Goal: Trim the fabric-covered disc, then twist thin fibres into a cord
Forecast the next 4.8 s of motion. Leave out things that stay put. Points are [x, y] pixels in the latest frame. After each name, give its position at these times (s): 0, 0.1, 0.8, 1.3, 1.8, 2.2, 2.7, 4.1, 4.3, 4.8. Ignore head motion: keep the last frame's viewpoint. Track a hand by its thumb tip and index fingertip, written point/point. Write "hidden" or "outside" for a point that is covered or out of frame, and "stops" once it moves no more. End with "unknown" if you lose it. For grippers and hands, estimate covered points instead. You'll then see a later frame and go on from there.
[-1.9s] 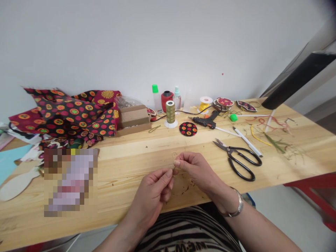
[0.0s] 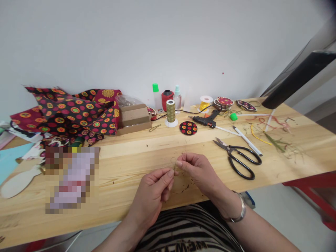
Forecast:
bunch of thin olive-green fibres: [174, 168] [174, 166] [173, 165] [171, 169] [171, 168] [171, 169] [175, 167] [180, 163] [180, 161] [164, 158]
left hand: [175, 171]/[178, 177] [174, 171]/[177, 176] [173, 169]/[174, 175] [174, 171]/[175, 182] [173, 171]/[173, 184] [174, 171]/[175, 182] [174, 172]/[177, 175] [175, 168]/[180, 166] [172, 167]/[176, 167] [163, 161]/[165, 164]
right hand: [177, 161]/[177, 167] [179, 156]/[175, 162] [178, 169]/[176, 160] [172, 171]/[169, 167] [172, 170]/[171, 168] [173, 170]/[173, 170] [177, 161]/[181, 166] [183, 157]/[185, 164] [189, 152]/[194, 159] [187, 144]/[180, 142]

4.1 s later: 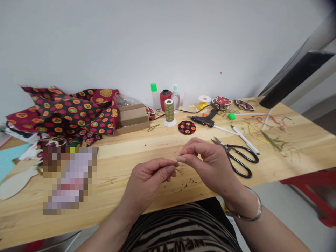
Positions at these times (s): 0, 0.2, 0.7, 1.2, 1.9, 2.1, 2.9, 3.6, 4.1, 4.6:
bunch of thin olive-green fibres: [177, 162] [178, 160] [163, 157] [161, 154] [167, 158] [168, 163] [170, 163] [165, 175] [162, 176] [162, 179]
left hand: [173, 167]/[178, 165] [170, 166]/[174, 166] [161, 160]/[163, 163] [160, 159]/[160, 161] [164, 162]/[166, 167] [167, 166]/[170, 173] [162, 165]/[166, 166] [167, 163]/[167, 163] [162, 160]/[166, 159] [164, 161]/[166, 161]
right hand: [181, 156]/[183, 163] [186, 151]/[191, 158] [185, 143]/[178, 141] [165, 167]/[160, 165] [177, 156]/[169, 145] [169, 171]/[160, 156] [179, 156]/[178, 161] [175, 184]/[176, 192] [173, 193]/[176, 202] [170, 196]/[172, 202]

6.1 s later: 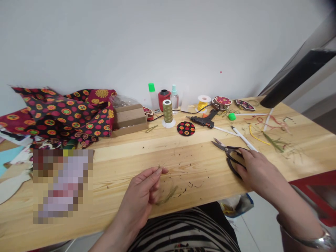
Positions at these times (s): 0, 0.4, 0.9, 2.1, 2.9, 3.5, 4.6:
black-handled scissors: [233, 153] [223, 166] [199, 193] [194, 189] [197, 220] [232, 154] [233, 157]
left hand: [163, 169]/[166, 171] [163, 169]/[166, 172] [162, 170]/[164, 175] [165, 173]/[168, 177] [153, 167]/[155, 168] [160, 170]/[163, 174] [170, 177]/[174, 184]
right hand: [237, 162]/[238, 152] [219, 173]/[219, 165] [191, 203]/[206, 204] [184, 197]/[191, 200] [197, 242]/[203, 219] [234, 159]/[239, 160] [168, 172]/[172, 178]

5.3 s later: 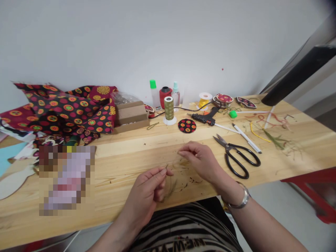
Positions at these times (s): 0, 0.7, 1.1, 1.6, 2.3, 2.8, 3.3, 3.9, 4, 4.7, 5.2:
bunch of thin olive-green fibres: [171, 186] [168, 183] [169, 185] [167, 185] [163, 186] [162, 179] [161, 178] [161, 179] [162, 179] [168, 178] [170, 179]
single thin thread: hidden hidden [168, 98] outside [163, 152] hidden hidden hidden hidden hidden hidden
left hand: [167, 170]/[171, 176] [163, 167]/[167, 172] [164, 168]/[167, 173] [161, 167]/[165, 174] [158, 159]/[162, 164] [160, 158]/[165, 159] [161, 159]/[165, 157] [160, 159]/[164, 162] [160, 159]/[164, 163] [167, 167]/[170, 180] [165, 163]/[171, 170]
right hand: [181, 154]/[179, 158] [175, 148]/[174, 153] [173, 61]/[177, 69] unknown

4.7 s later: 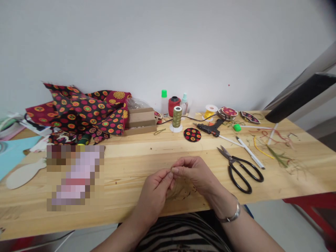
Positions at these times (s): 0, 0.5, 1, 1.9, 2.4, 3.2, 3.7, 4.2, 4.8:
bunch of thin olive-green fibres: [175, 183] [177, 184] [178, 178] [170, 172] [166, 167] [163, 163] [180, 163] [175, 164] [176, 170]
left hand: [174, 172]/[176, 186] [173, 168]/[178, 176] [177, 170]/[178, 175] [170, 167]/[172, 166] [166, 164]/[167, 161] [149, 157]/[146, 155] [142, 155]/[138, 149] [176, 169]/[184, 157] [171, 176]/[181, 168]
right hand: [172, 170]/[173, 170] [174, 164]/[178, 169] [175, 163]/[178, 168] [177, 159]/[171, 158] [167, 168]/[166, 180] [178, 167]/[176, 173] [184, 162]/[183, 167] [181, 169]/[178, 179] [181, 167]/[178, 175]

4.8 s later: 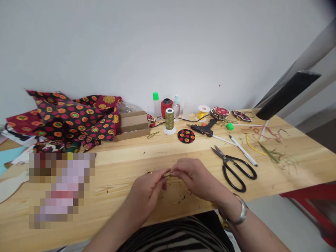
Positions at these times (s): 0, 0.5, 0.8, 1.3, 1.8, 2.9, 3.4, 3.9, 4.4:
black-handled scissors: [232, 165] [232, 165] [232, 165] [232, 165] [232, 165] [208, 186] [190, 191] stops
bunch of thin olive-green fibres: [169, 174] [166, 174] [171, 170] [168, 175] [164, 170] [159, 172] [160, 173] [159, 172] [160, 177]
left hand: [164, 181]/[174, 172] [162, 165]/[166, 152] [172, 172]/[179, 163] [163, 178]/[175, 175] [166, 173]/[169, 177] [163, 173]/[165, 175] [163, 174]/[166, 176] [162, 174]/[165, 175] [166, 177]/[167, 181]
right hand: [174, 171]/[171, 180] [176, 168]/[171, 175] [175, 170]/[170, 177] [176, 173]/[172, 179] [201, 158]/[198, 155] [204, 196]/[203, 186] [183, 203]/[194, 200] [184, 204]/[195, 202] [180, 208]/[194, 201]

